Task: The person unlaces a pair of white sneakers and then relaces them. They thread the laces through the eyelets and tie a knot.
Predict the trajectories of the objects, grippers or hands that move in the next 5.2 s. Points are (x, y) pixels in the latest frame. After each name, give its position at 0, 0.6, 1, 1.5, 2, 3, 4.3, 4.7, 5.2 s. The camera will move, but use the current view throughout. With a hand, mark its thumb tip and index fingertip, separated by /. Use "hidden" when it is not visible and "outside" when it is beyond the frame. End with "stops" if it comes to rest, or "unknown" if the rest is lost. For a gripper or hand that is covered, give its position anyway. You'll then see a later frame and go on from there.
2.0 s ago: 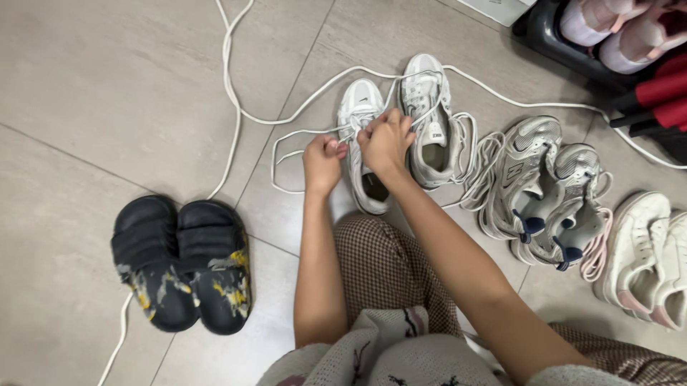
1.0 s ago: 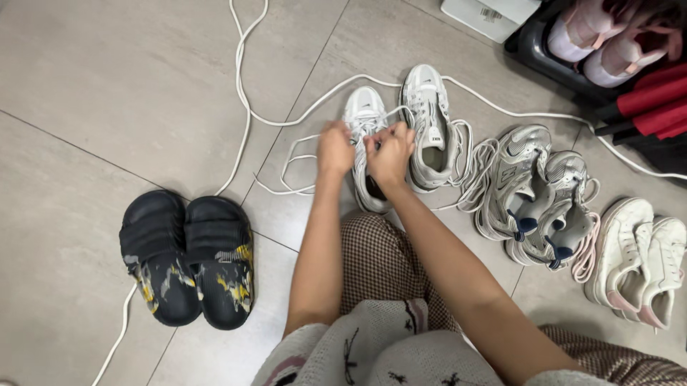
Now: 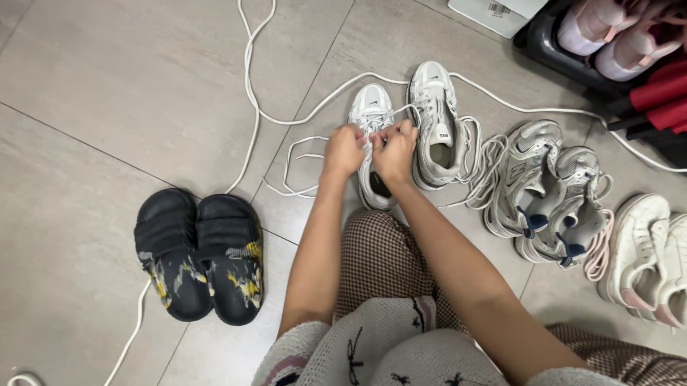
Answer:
white shoelace: (361, 134) (322, 146) (322, 161) (345, 132) (312, 143) (336, 176) (373, 119) stops
left hand: (365, 139)/(360, 137) (266, 170)/(262, 171) (281, 194)/(275, 189) (337, 130)/(327, 133) (242, 127)/(255, 136) (297, 156)/(305, 152) (363, 122)/(369, 118) (367, 128)/(367, 116) (369, 120)/(370, 113)
right hand: (374, 135)/(380, 138) (373, 133)/(378, 137) (374, 134)/(380, 136) (384, 147)/(379, 135) (321, 183)/(322, 159) (368, 206)/(368, 214) (379, 128)/(383, 123) (375, 134)/(384, 127) (380, 128)/(384, 126)

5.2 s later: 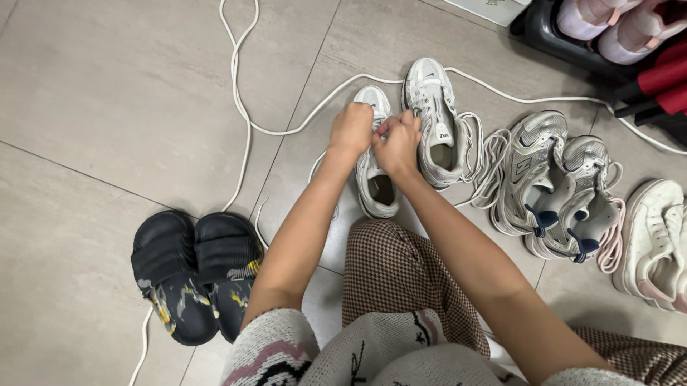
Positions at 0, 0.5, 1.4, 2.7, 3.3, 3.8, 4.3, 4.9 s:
white shoelace: (374, 131) (381, 130) (389, 129) (379, 128) (379, 126) (376, 130) stops
left hand: (365, 129)/(365, 122) (371, 125)/(373, 125) (383, 126)/(383, 120) (366, 126)/(373, 121) (370, 123)/(369, 111) (368, 132)/(371, 127) stops
right hand: (377, 137)/(381, 134) (384, 150)/(400, 135) (393, 133)/(396, 125) (392, 131)/(388, 126) (384, 131)/(389, 124) (381, 139)/(387, 133) (384, 137)/(387, 132) (383, 134)/(386, 135)

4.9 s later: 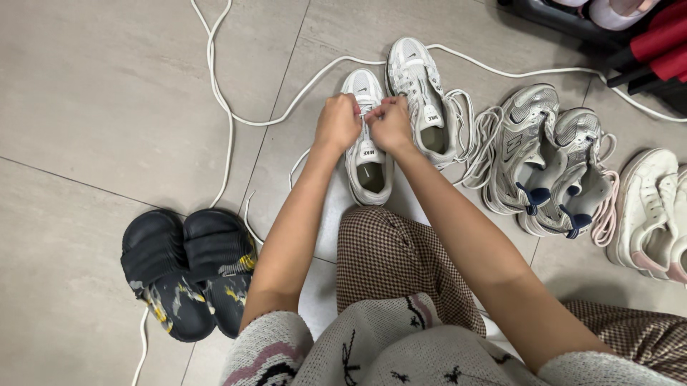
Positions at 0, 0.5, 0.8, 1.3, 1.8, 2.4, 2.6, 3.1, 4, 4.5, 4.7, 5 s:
white Nike sneaker: (366, 137) (365, 137) (366, 138) (364, 137) (364, 138) (351, 140) (351, 138) stops
white shoelace: (365, 116) (364, 114) (365, 112) (364, 113) (366, 109) (352, 116) stops
left hand: (354, 114)/(355, 112) (355, 117)/(355, 110) (358, 115)/(359, 112) (358, 114)/(358, 112) (357, 131)/(346, 112) (379, 130)/(364, 135) (375, 131)/(363, 131) (373, 133)/(366, 131) (372, 133)/(365, 124) (371, 128)/(368, 122) stops
right hand: (368, 118)/(372, 119) (370, 115)/(373, 118) (374, 115)/(374, 115) (372, 118)/(373, 113) (427, 63)/(425, 66) (392, 100)/(387, 97) (377, 107)/(376, 103) (380, 111)/(371, 107) (380, 105)/(362, 95) (384, 104)/(362, 98) (382, 104)/(363, 94) (375, 109)/(362, 81)

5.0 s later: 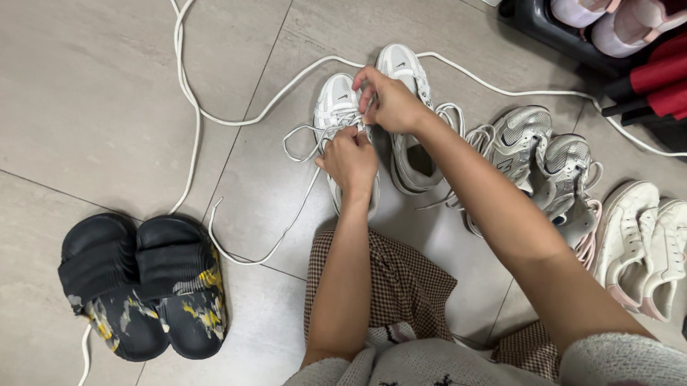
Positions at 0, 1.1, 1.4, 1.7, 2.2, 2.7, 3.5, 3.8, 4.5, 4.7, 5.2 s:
white Nike sneaker: (345, 144) (348, 144) (345, 145) (347, 149) (355, 155) (355, 148) (359, 154) (360, 154) (357, 145) (359, 144) (353, 141)
white shoelace: (343, 122) (346, 122) (380, 154) (413, 180) (387, 147) (364, 134) (378, 142) (379, 143) (372, 131) (363, 121) (354, 119)
left hand: (361, 135)/(361, 136) (358, 136)/(359, 130) (354, 137)/(357, 134) (355, 139)/(358, 139) (355, 154)/(342, 139) (343, 155)/(333, 142) (339, 159)/(331, 145) (347, 159)/(332, 148) (352, 150)/(352, 133) (350, 146)/(349, 132) (346, 147)/(351, 137)
right hand: (368, 119)/(357, 90) (377, 147)/(387, 139) (439, 193)/(438, 196) (608, 214)/(553, 210) (439, 145)/(451, 124) (377, 134)/(377, 131) (406, 169)/(410, 171) (410, 174)/(415, 179) (399, 119)/(396, 121) (378, 119)/(370, 117) (369, 121)/(368, 121)

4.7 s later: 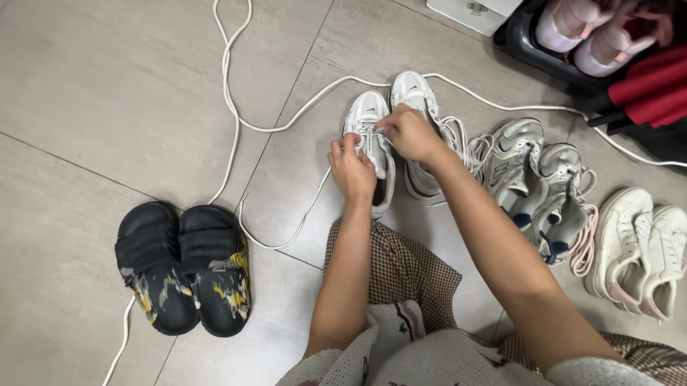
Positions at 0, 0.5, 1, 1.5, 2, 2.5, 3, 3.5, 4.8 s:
white shoelace: (372, 131) (365, 129) (365, 130) (365, 132) (364, 131) (363, 131) (363, 134) (362, 136) (364, 145)
right hand: (386, 130)/(379, 128) (378, 131)/(377, 131) (379, 134)/(376, 133) (379, 134)/(372, 134) (378, 135)/(373, 132) (368, 147)/(369, 137) (370, 150)/(367, 144) (366, 143)/(364, 140) (365, 133)/(361, 133)

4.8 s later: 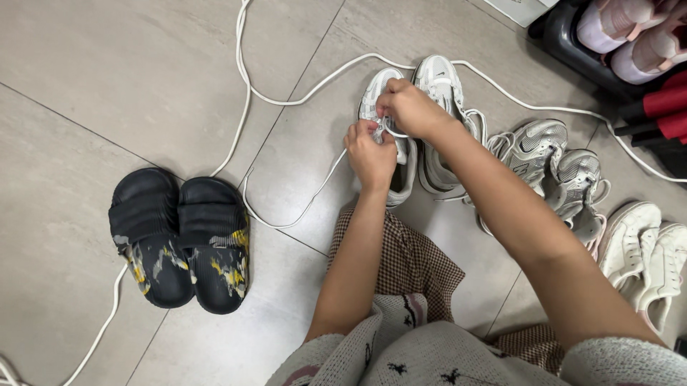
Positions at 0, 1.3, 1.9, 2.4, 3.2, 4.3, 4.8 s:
white shoelace: (385, 127) (382, 116) (369, 132) (376, 130) (358, 159) (303, 137) (342, 141)
left hand: (384, 134)/(374, 127) (377, 129)/(373, 133) (292, 128)/(296, 134) (358, 141)/(355, 127) (316, 152)/(318, 161) (107, 157)/(131, 172) (336, 116)/(336, 108)
right hand: (388, 113)/(384, 112) (393, 131)/(392, 116) (418, 148)/(421, 132) (413, 146)/(423, 141) (417, 145)/(425, 139) (418, 147)/(424, 140) (406, 145)/(416, 136)

